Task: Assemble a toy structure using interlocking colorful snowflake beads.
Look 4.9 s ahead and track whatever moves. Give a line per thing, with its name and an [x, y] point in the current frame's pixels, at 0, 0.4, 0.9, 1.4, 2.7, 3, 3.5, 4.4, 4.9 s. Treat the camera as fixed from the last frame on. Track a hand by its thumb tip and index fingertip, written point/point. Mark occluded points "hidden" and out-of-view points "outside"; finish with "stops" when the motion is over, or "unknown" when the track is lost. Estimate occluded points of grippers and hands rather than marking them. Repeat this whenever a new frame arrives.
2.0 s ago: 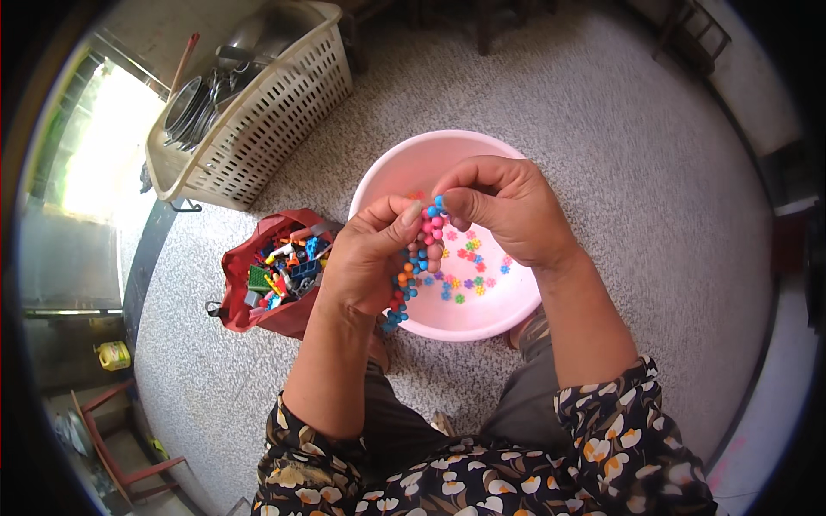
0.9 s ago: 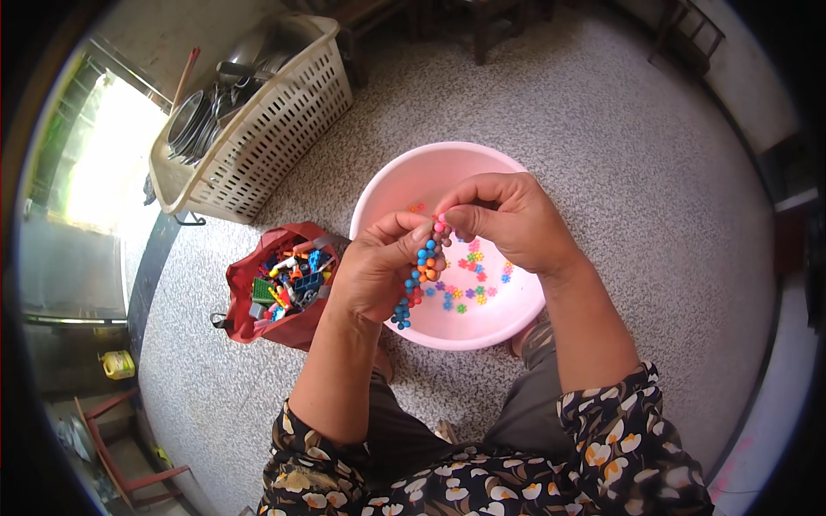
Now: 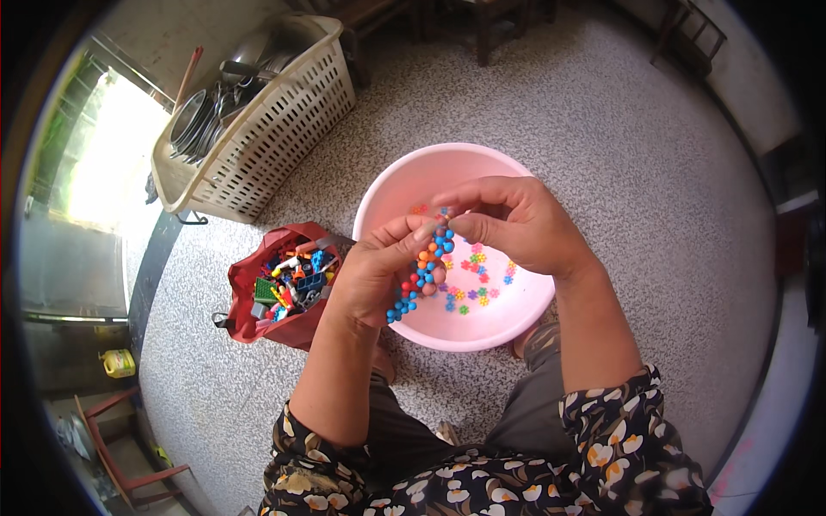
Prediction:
chain of interlocked snowflake beads: [421, 271] [416, 268] [416, 272] [416, 266] [424, 254] [424, 245] [425, 246] [420, 238] [437, 243]
orange snowflake bead: [427, 254] [418, 249] [430, 246] [439, 239] [443, 221] [452, 183] hidden hidden hidden
blue snowflake bead: hidden hidden hidden hidden [438, 243] [438, 223] [442, 228] [444, 203] hidden
red snowflake bead: hidden hidden hidden hidden [420, 257] [426, 241] [431, 238] [428, 226] [444, 225]
left hand: [420, 224]/[436, 228] [410, 214]/[428, 220] [417, 213]/[439, 222] [412, 220]/[424, 229] [411, 228]/[427, 229] [409, 220]/[434, 214] [410, 216]/[430, 218] [397, 210]/[422, 213] [414, 218]/[437, 222]
right hand: [456, 225]/[447, 208] [454, 204]/[444, 193] [451, 234]/[438, 218] [449, 222]/[438, 215] [450, 222]/[440, 215] [463, 188]/[452, 177] [452, 234]/[438, 218] [457, 202]/[449, 190] [455, 226]/[446, 215]

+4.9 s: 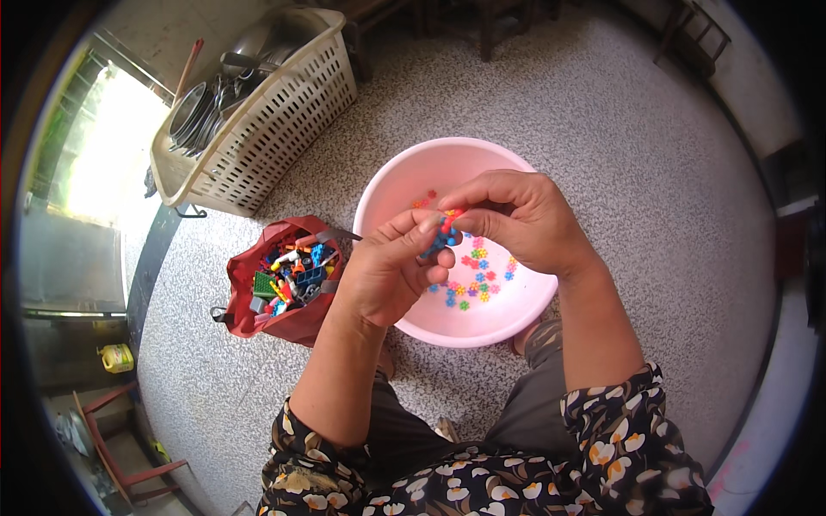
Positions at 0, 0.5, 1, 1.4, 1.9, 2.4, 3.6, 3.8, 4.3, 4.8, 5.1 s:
chain of interlocked snowflake beads: [441, 237] [434, 231] [440, 229] [441, 223] [436, 223] [424, 246] hidden hidden hidden hidden hidden
blue snowflake bead: hidden hidden hidden [448, 217] [449, 202] [449, 175] hidden hidden hidden hidden hidden
left hand: [418, 212]/[441, 216] [412, 218]/[434, 212] [403, 209]/[435, 206] [412, 209]/[431, 206] [411, 211]/[428, 215] [392, 195]/[442, 195] [358, 189]/[393, 188] [367, 196]/[391, 190] [404, 203]/[429, 197] [510, 371]/[511, 362] [487, 362]/[489, 351]
right hand: [460, 220]/[451, 209] [458, 201]/[450, 199] [460, 216]/[446, 203] [462, 214]/[449, 204] [461, 193]/[450, 195] [491, 157]/[469, 157] [501, 160]/[490, 161] [499, 161]/[488, 163] [486, 189]/[485, 190] [481, 223]/[478, 219] [491, 258]/[484, 253]

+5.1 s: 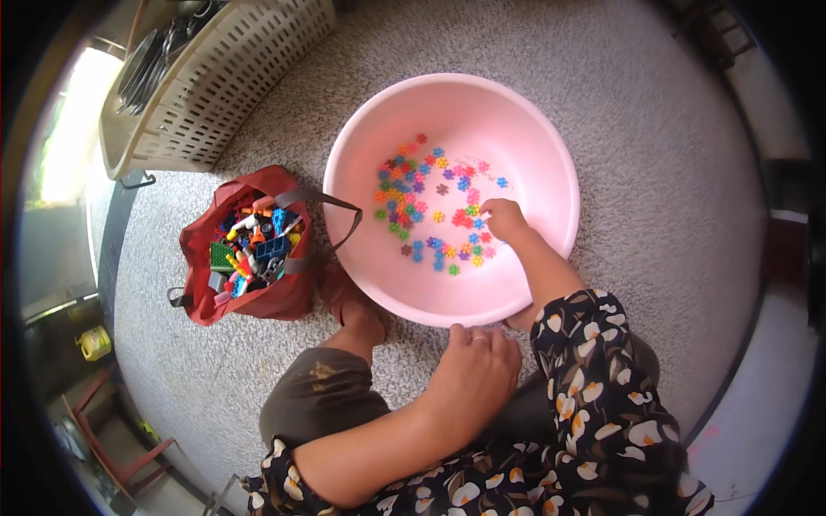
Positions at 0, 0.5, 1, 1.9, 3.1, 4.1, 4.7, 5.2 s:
yellow snowflake bead: hidden hidden hidden [479, 216] [484, 214] [461, 220] hidden hidden
left hand: [496, 368]/[498, 353] [494, 399]/[503, 360] [528, 424]/[541, 377] [512, 440]/[527, 393] [517, 438]/[533, 386] unknown
right hand: [489, 218]/[482, 212] [461, 223]/[459, 214] [490, 211]/[491, 205] [470, 246]/[478, 238] [481, 219]/[487, 213] [492, 196]/[463, 205] [455, 210]/[459, 210] [466, 253]/[467, 246]

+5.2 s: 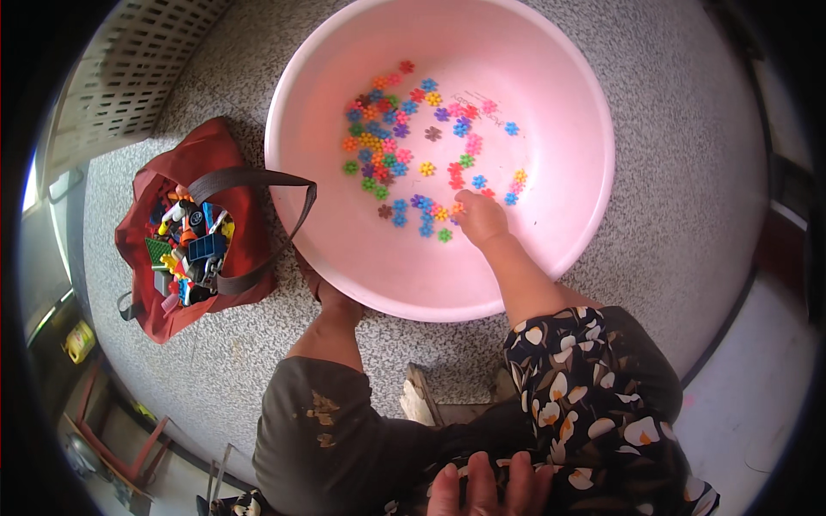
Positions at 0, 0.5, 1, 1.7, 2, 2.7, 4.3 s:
blue snowflake bead: hidden [441, 219] [450, 220] [524, 180] [508, 187] [431, 226] [500, 186]
yellow snowflake bead: hidden [440, 212] [458, 200] hidden hidden [485, 206] [506, 182]
orange snowflake bead: [458, 208] [416, 199] [415, 176] hidden hidden [418, 177] hidden
purple snowflake bead: hidden hidden hidden [458, 217] [458, 217] hidden [492, 171]
left hand: [481, 515]/[533, 474] [479, 510]/[535, 470] [496, 508]/[542, 469] [489, 512]/[532, 469] [492, 501]/[538, 463] [500, 508]/[531, 463] outside/[520, 467]
right hand: [457, 213]/[460, 203] [445, 178]/[410, 182] [509, 140]/[400, 133] [517, 149]/[514, 147] [486, 189]/[483, 189] [486, 184]/[406, 129] [493, 162]/[499, 162]

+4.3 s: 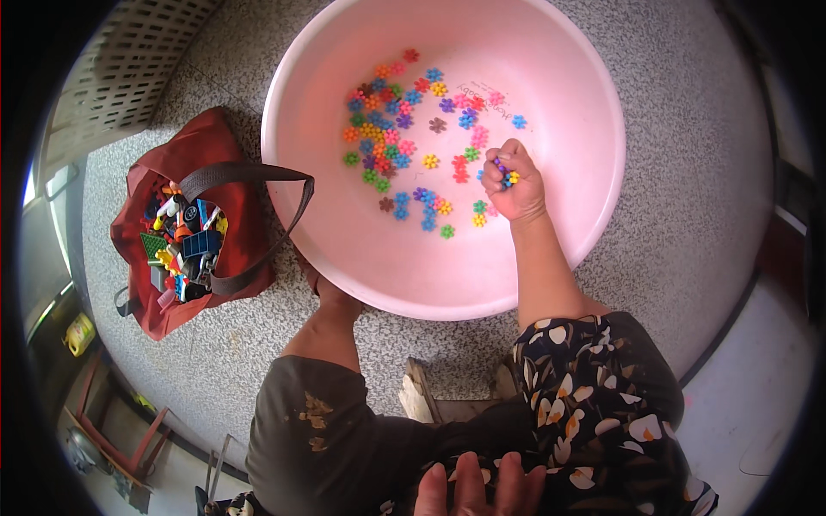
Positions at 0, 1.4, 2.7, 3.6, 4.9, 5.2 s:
blue snowflake bead: [507, 181] hidden [434, 225] hidden hidden [446, 210]
yellow snowflake bead: [514, 177] hidden [449, 208] [536, 167] hidden hidden
orange snowflake bead: hidden hidden [414, 201] hidden [432, 197] hidden
purple snowflake bead: [499, 165] hidden [434, 202] [532, 158] hidden hidden
brown snowflake bead: [386, 204] [386, 204] [386, 204] [386, 204] [399, 202] [429, 180]
left hand: outside/[520, 478] outside/[516, 471] outside/[513, 475] [468, 512]/[517, 475] outside/[506, 479] outside/[507, 477]
right hand: [501, 155]/[506, 156] [466, 111]/[470, 93] [441, 164]/[388, 181] [537, 130]/[524, 137] [412, 210]/[383, 187] [441, 190]/[413, 172]

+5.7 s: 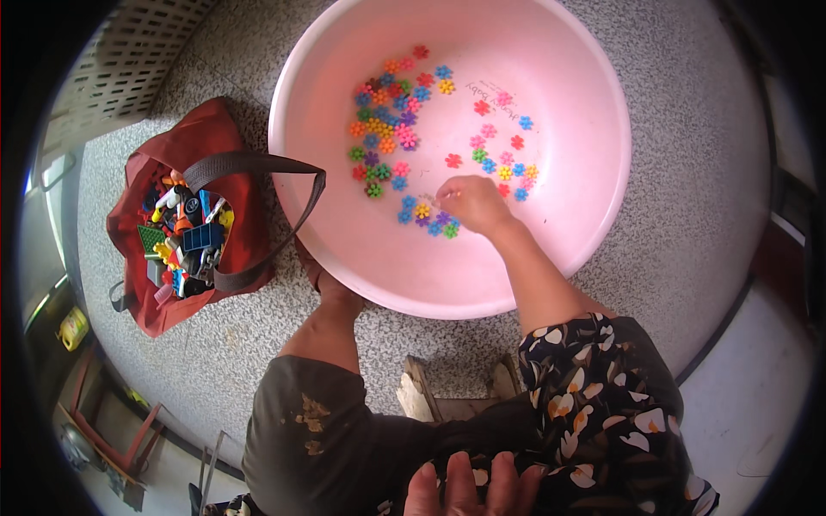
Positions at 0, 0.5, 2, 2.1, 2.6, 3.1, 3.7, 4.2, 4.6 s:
blue snowflake bead: hidden hidden [419, 266] [429, 265] [430, 251] [513, 180] [492, 197] [469, 215] [444, 234]
yellow snowflake bead: hidden hidden [469, 236] [487, 235] [466, 231] hidden hidden hidden [471, 207]
orange snowflake bead: hidden hidden [391, 207] [403, 209] [401, 203] [501, 142] [481, 162] [459, 183] [437, 206]
purple snowflake bead: hidden hidden [439, 229] [453, 230] [436, 217] hidden hidden hidden [458, 199]
brown snowflake bead: hidden hidden [378, 223] [393, 224] [401, 220] hidden hidden hidden [463, 221]
purple snowflake bead: hidden hidden [360, 187] [381, 186] [383, 181] [486, 116] [474, 121] stops
purple snowflake bead: hidden hidden hidden hidden hidden [443, 224] [445, 227] [432, 213] [389, 165]
left hand: outside/[526, 474] outside/[524, 473] outside/[518, 473] [496, 515]/[524, 470] outside/[520, 472] [486, 507]/[525, 472] outside/[525, 470] [489, 511]/[522, 471] outside/[522, 470]
right hand: [443, 196]/[443, 190] [437, 231]/[441, 224] [475, 136]/[351, 142] [491, 136]/[361, 139] [459, 163]/[384, 135] [511, 115]/[489, 91] [452, 230]/[451, 223] [435, 218]/[435, 206] [448, 152]/[398, 146]

